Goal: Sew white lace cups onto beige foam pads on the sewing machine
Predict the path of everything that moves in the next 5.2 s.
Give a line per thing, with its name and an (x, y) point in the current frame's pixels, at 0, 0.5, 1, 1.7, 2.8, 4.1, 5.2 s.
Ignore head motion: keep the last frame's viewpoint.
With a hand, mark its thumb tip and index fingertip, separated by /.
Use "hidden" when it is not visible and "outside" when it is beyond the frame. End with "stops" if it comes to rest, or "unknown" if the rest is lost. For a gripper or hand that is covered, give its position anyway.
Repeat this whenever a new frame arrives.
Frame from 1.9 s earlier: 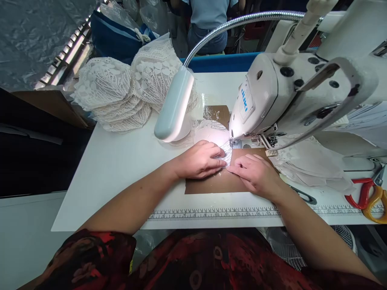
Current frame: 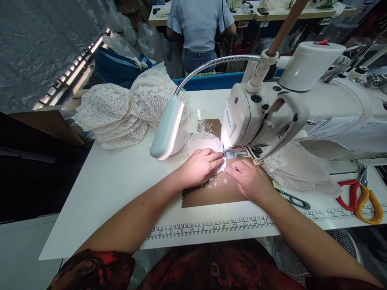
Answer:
white lace cup with beige foam pad: (206, 147) (204, 143) (203, 140) (207, 165) (206, 163) (211, 164) (204, 159)
left hand: (220, 168)/(224, 161) (219, 164)/(224, 158) (218, 164)/(220, 153) (171, 127)/(177, 112) (164, 124)/(167, 118) (222, 174)/(224, 169) (227, 177)/(226, 166)
right hand: (236, 173)/(227, 171) (238, 168)/(225, 161) (239, 169)/(225, 162) (235, 171)/(225, 166) (238, 167)/(228, 164) (230, 179)/(230, 181) (230, 177)/(232, 182)

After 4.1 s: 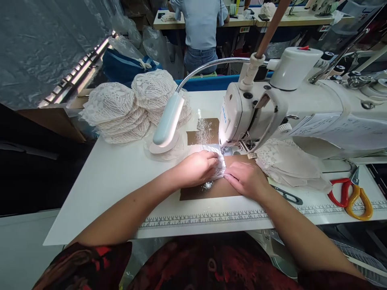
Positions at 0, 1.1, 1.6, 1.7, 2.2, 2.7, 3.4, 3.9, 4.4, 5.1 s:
white lace cup with beige foam pad: (209, 160) (202, 155) (201, 152) (202, 150) (200, 144) (198, 141) (203, 165) (195, 189) (191, 195) (185, 199)
black thread snips: (288, 195) (288, 195) (288, 195) (288, 195) (288, 195) (288, 195) (288, 195) (278, 191) (268, 188) (213, 176)
left hand: (219, 169)/(221, 165) (223, 172)/(224, 162) (220, 173)/(222, 161) (220, 172)/(221, 158) (212, 161)/(219, 155) (210, 157)/(216, 149) (210, 182)/(210, 172) (207, 169)/(209, 171) (202, 171)/(201, 175) (199, 173)/(198, 178)
right hand: (226, 174)/(226, 177) (227, 173)/(228, 177) (227, 173)/(228, 177) (227, 172)/(225, 174) (226, 167)/(222, 165) (226, 167)/(221, 159) (225, 166)/(220, 160) (242, 177)/(238, 176) (270, 197)/(261, 186) (212, 180)/(209, 172)

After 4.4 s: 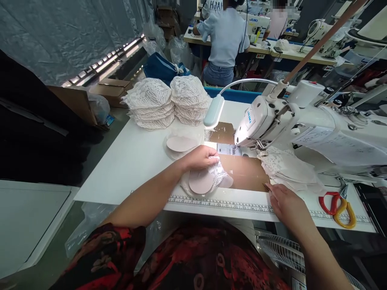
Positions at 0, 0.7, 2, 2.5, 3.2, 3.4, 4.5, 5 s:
white lace cup with beige foam pad: (206, 179) (201, 182) (205, 178) (223, 176) (231, 166) (231, 164) (225, 156) (223, 148)
black thread snips: (270, 188) (226, 167) (257, 171) (263, 177) (272, 185) stops
left hand: (218, 161)/(216, 165) (216, 162)/(214, 166) (219, 157)/(222, 157) (224, 177)/(223, 167) (230, 170)/(232, 158) (229, 167)/(232, 156) (228, 160)/(233, 155) (225, 156)/(229, 154)
right hand: (271, 194)/(264, 185) (225, 170)/(222, 164) (258, 173)/(257, 167) (249, 177)/(244, 170) (239, 163)/(233, 161) (239, 162)/(234, 159) (241, 165)/(233, 161) (242, 168)/(233, 165)

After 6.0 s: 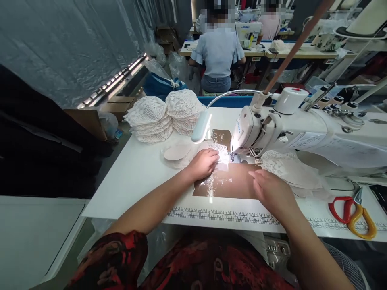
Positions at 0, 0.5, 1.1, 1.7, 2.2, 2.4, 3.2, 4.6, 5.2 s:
white lace cup with beige foam pad: (213, 152) (214, 187) (213, 195) (212, 199) (217, 196) (217, 194) (213, 198) (246, 208) (246, 208)
white lace cup with beige foam pad: (178, 151) (178, 151) (178, 151) (178, 151) (178, 151) (178, 151) (178, 151) (207, 192) (208, 191)
black thread snips: (265, 186) (257, 181) (235, 178) (224, 176) (233, 177) (237, 180) (233, 185) (224, 171) (224, 170)
left hand: (217, 163)/(221, 160) (214, 178)/(216, 162) (219, 179)/(218, 179) (220, 182)/(217, 184) (201, 179)/(199, 177) (203, 187)/(205, 186) (210, 180)/(211, 179) (210, 181)/(211, 176) (214, 175)/(213, 174)
right hand: (257, 181)/(249, 174) (266, 191)/(257, 179) (235, 182)/(228, 174) (221, 178)/(219, 176) (227, 181)/(229, 184) (229, 183)/(231, 185) (226, 188)/(229, 191) (215, 174)/(215, 173) (216, 174)/(223, 177)

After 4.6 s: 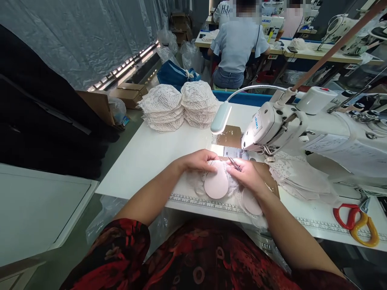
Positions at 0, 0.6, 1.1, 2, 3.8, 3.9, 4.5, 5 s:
white lace cup with beige foam pad: (253, 203) (253, 203) (253, 203) (253, 203) (247, 193) (233, 166) (195, 93) (199, 91)
white lace cup with beige foam pad: (216, 183) (217, 180) (214, 179) (215, 180) (203, 186) (190, 179) (159, 98) (161, 94)
black thread snips: (235, 164) (235, 163) (236, 161) (233, 162) (267, 186) hidden hidden hidden
left hand: (220, 173)/(221, 169) (225, 167)/(222, 166) (226, 166)/(225, 169) (226, 166)/(226, 168) (194, 179)/(194, 179) (177, 170)/(178, 171) (167, 103)/(162, 85) (223, 170)/(230, 160)
right hand: (226, 166)/(224, 166) (226, 166)/(232, 170) (234, 164)/(229, 160) (232, 167)/(230, 165) (257, 188)/(252, 185) unknown

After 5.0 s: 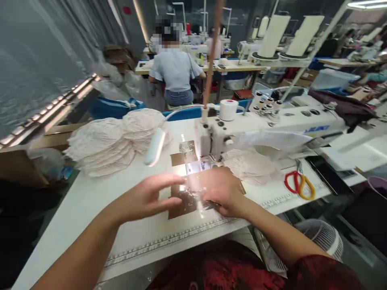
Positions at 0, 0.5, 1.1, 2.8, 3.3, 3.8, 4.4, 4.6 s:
black thread snips: hidden (243, 213) (245, 200) hidden (252, 202) stops
white lace cup piece: hidden hidden (268, 168) (136, 211) (130, 208) stops
white lace cup piece: hidden hidden hidden hidden (193, 234) (198, 236) (204, 221) (198, 223)
left hand: (178, 198)/(186, 182) (270, 175)/(270, 163) (266, 166)/(272, 158) (128, 199)/(125, 190) (191, 250)/(203, 220) (179, 242)/(200, 231) (184, 229)/(188, 230) (182, 226)/(186, 215)
right hand: (214, 205)/(205, 205) (247, 212)/(246, 211) (243, 206)/(239, 193) unknown

